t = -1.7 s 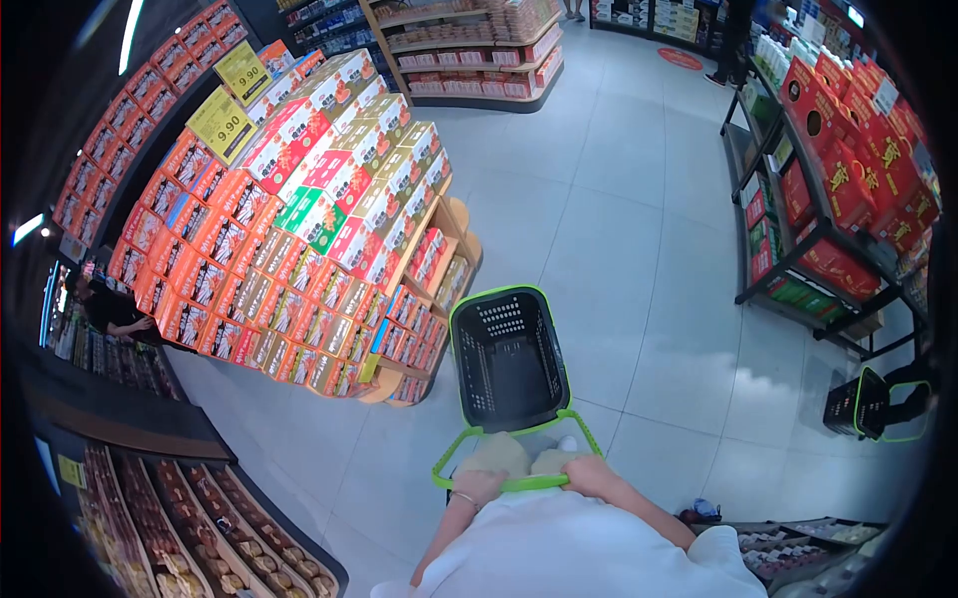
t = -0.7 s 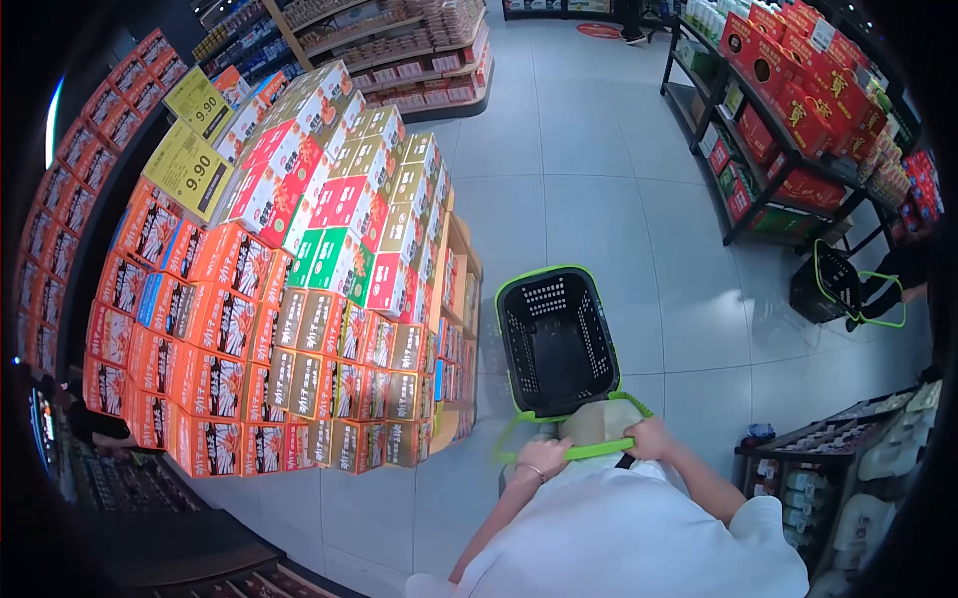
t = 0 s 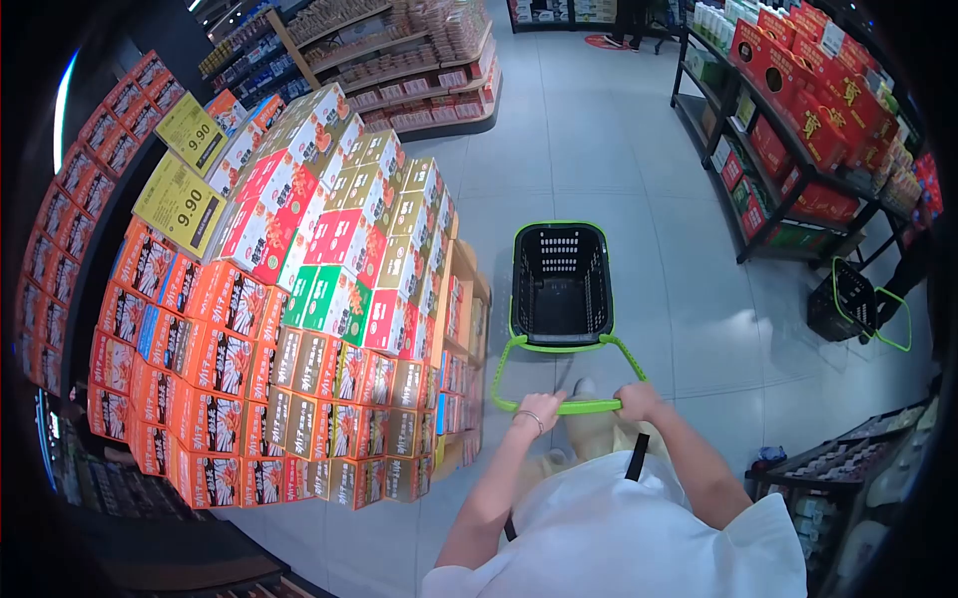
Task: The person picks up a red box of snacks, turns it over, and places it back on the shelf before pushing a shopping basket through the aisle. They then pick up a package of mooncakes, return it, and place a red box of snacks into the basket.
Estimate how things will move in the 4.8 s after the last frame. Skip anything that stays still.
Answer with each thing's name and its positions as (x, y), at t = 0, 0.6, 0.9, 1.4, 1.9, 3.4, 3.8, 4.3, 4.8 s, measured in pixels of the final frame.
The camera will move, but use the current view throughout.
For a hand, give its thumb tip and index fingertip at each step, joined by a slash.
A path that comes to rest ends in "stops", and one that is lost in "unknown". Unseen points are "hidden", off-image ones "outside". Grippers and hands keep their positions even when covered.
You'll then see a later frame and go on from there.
black wheeled shopping basket with green handle: (561, 289) (584, 200) (575, 170) (539, 132) (529, 112) (536, 58) (535, 54) (544, 42) (550, 35)
left hand: (554, 413)/(561, 396) (562, 309)/(564, 301) (544, 267)/(544, 262) (521, 199)/(527, 199) (518, 176)/(525, 175) (520, 103)/(523, 106) (515, 96)/(518, 98) (524, 76)/(527, 78) (531, 63)/(533, 66)
right hand: (619, 412)/(620, 409) (626, 306)/(627, 307) (617, 262)/(618, 264) (582, 199)/(588, 200) (568, 174)/(574, 175) (559, 101)/(562, 104) (548, 93)/(552, 95) (558, 79)/(558, 81) (563, 66)/(563, 68)

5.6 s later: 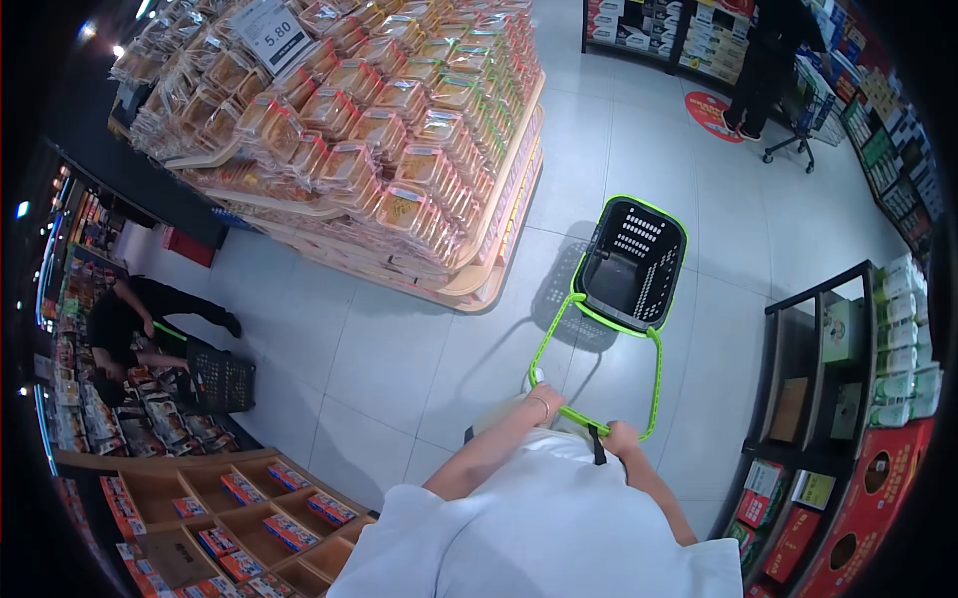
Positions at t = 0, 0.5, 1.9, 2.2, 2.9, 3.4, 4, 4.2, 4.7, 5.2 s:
black wheeled shopping basket with green handle: (630, 266) (613, 235) (642, 147) (630, 135) (594, 132) (583, 148) (577, 157) stops
clear mooncake package with green label: (439, 129) (439, 129) (439, 129) (439, 129) (439, 129) (439, 129) (439, 129) (439, 129) (449, 124) (458, 119)
left hand: (548, 411)/(553, 410) (550, 365)/(555, 363) (586, 258)/(591, 256) (568, 237)/(571, 238) (556, 212)/(562, 211) (553, 203)/(559, 205) (482, 91)/(477, 81) (468, 88)/(451, 72) (469, 94)/(450, 77) (468, 86)/(455, 62)
right hand: (598, 435)/(606, 435) (603, 390)/(608, 388) (637, 275)/(641, 277) (616, 254)/(622, 258) (611, 217)/(622, 218) (621, 224)/(623, 224) (615, 205)/(618, 208) (614, 204)/(617, 207) (614, 200)/(619, 203) (615, 198)/(620, 200)

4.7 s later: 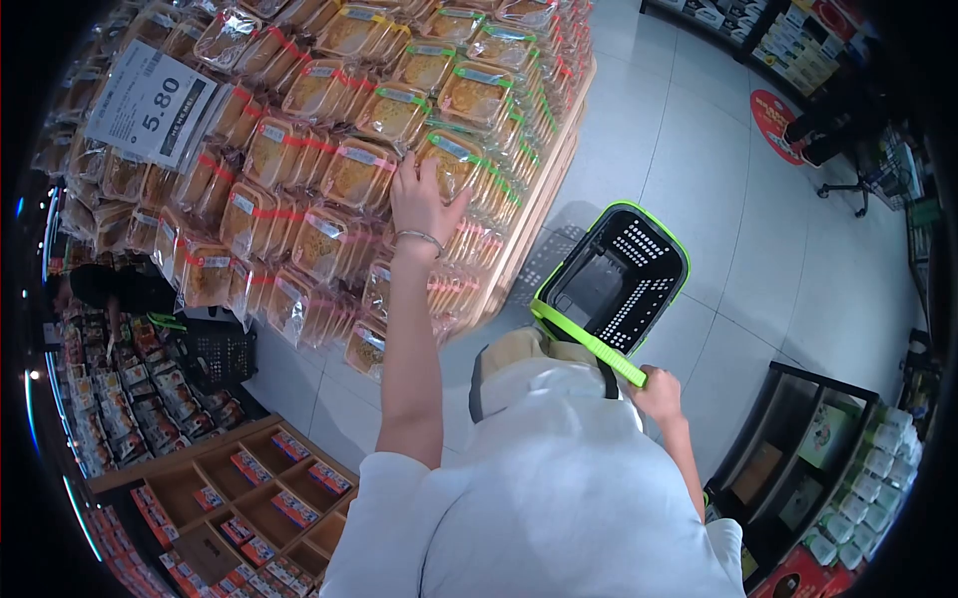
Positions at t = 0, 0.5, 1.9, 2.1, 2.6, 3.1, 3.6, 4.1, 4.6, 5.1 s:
clear mooncake package with green label: (448, 163) (457, 164) (468, 175) (454, 162) (451, 162) (451, 162) (448, 164) stops
left hand: (464, 193)/(434, 157) (460, 196)/(437, 149) (476, 209)/(458, 176) (465, 187)/(439, 158) (465, 183)/(431, 157) (465, 183)/(433, 157) (465, 185)/(430, 157) (464, 185)/(430, 159) (469, 185)/(438, 156) (595, 360)/(603, 326)

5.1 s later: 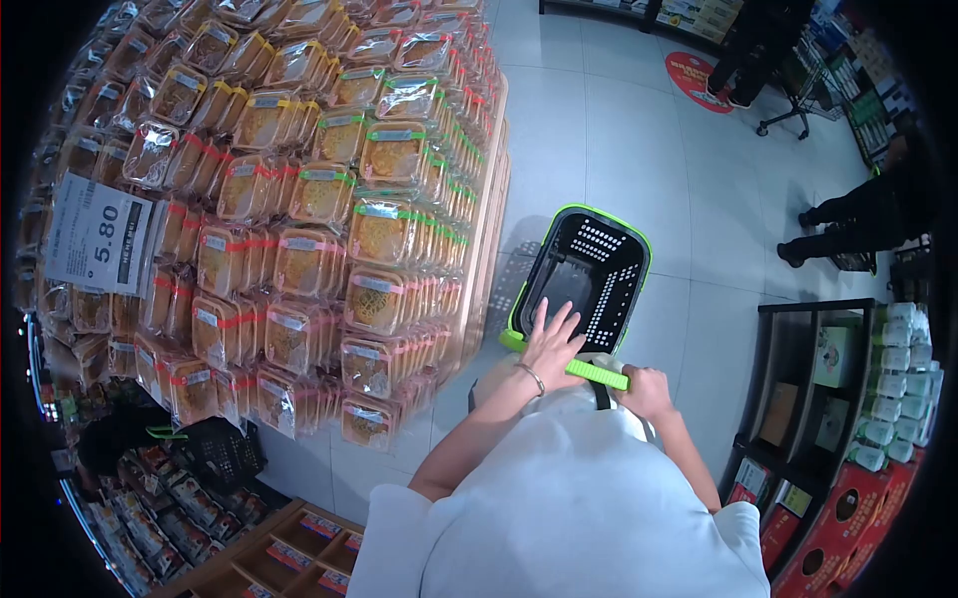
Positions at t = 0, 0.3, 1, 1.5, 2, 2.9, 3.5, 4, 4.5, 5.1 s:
black wheeled shopping basket with green handle: (581, 284) (586, 283) (596, 291) (629, 348) (632, 396) (580, 444) (607, 491) (593, 526) (561, 544) (589, 570)
left hand: (578, 375)/(576, 340) (563, 360)/(562, 352) (559, 374)/(564, 360) (574, 405)/(583, 395) (565, 456)/(570, 449) (524, 550)/(530, 545) (537, 579)/(541, 574) (535, 595)/(538, 590) outside/(522, 597) outside
right hand: (616, 388)/(626, 383) (618, 379)/(625, 376) (618, 395)/(622, 390) (633, 423)/(638, 417) (625, 467)/(626, 460) (572, 555)/(577, 550) (576, 587)/(581, 581) (571, 593)/(576, 588) outside outside

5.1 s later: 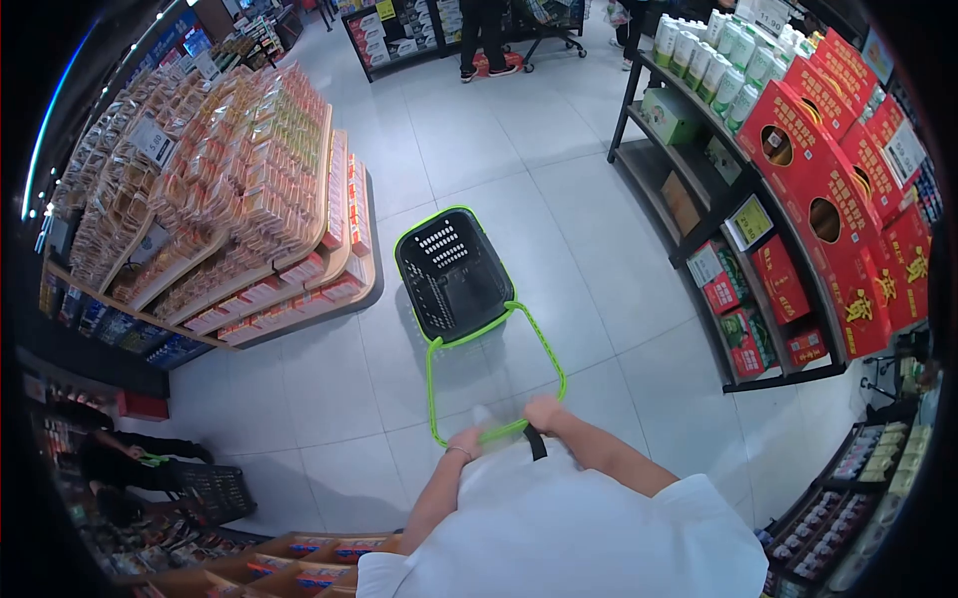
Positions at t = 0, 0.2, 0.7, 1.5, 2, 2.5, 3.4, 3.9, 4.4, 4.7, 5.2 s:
black wheeled shopping basket with green handle: (457, 278) (482, 286) (489, 320) (487, 384) (558, 408) (557, 445) (597, 505) (623, 539) (599, 562) (591, 581) outside
left hand: (482, 445)/(484, 437) (501, 459)/(503, 451) (503, 488)/(507, 478) (513, 537)/(513, 528) (557, 556)/(560, 546) (547, 574)/(551, 567) outside outside outside outside outside
right hand: (536, 423)/(537, 419) (554, 446)/(557, 438) (554, 476)/(558, 469) (559, 515)/(561, 514) (609, 547)/(611, 541) (594, 568)/(598, 561) (625, 594)/(627, 590) outside outside outside outside

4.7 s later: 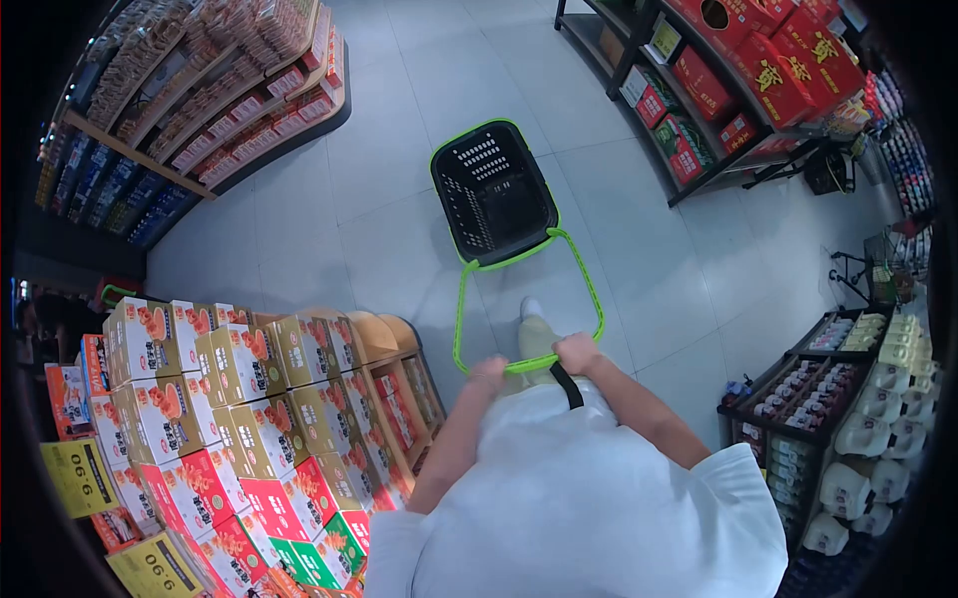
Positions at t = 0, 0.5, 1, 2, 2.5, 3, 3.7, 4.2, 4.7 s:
black wheeled shopping basket with green handle: (495, 194) (514, 212) (523, 145) (517, 127) (526, 257) (561, 302) (534, 381) (526, 438) (519, 462)
left hand: (502, 375)/(507, 368) (495, 375)/(502, 371) (495, 301)/(504, 298) (508, 286)/(508, 281) (519, 421)/(513, 418) (545, 433)/(542, 423) (542, 528)/(543, 522) (536, 552)/(540, 547) (555, 562)/(553, 556)
right hand: (562, 360)/(563, 356) (563, 375)/(566, 370) (563, 300)/(566, 298) (569, 284)/(573, 282) (586, 419)/(589, 412) (603, 414)/(607, 408) (599, 509)/(601, 503) (592, 538)/(596, 531) (606, 537)/(609, 531)

